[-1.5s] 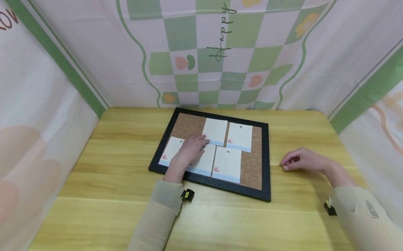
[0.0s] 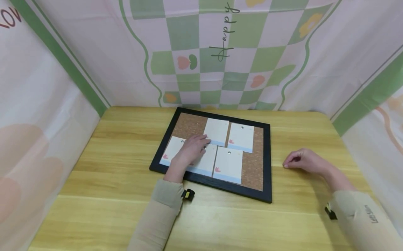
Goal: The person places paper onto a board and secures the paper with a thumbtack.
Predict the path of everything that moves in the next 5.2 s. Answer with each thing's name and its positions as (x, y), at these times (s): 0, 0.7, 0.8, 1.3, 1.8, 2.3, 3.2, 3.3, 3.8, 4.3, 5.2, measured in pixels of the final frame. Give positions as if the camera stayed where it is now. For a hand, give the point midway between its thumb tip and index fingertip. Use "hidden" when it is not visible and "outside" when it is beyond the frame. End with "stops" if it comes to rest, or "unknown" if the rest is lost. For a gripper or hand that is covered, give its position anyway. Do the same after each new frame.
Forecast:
small metal thumbtack: (284, 167) (278, 156) (277, 156) (279, 154) (280, 151) (280, 149) (272, 141) (270, 139) (257, 134) (243, 130) (222, 125)
right hand: (292, 167) (287, 157) (288, 156) (289, 155) (289, 152) (289, 152) (282, 141) (279, 140) (266, 134) (252, 129) (231, 123)

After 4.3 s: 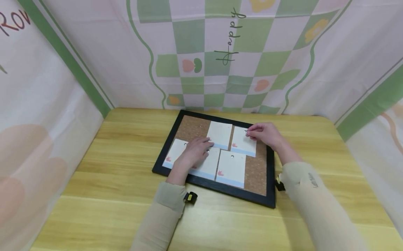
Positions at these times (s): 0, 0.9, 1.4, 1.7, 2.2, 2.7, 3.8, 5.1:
small metal thumbtack: (246, 133) (226, 128) (221, 127) stops
right hand: (256, 132) (234, 127) (230, 125) stops

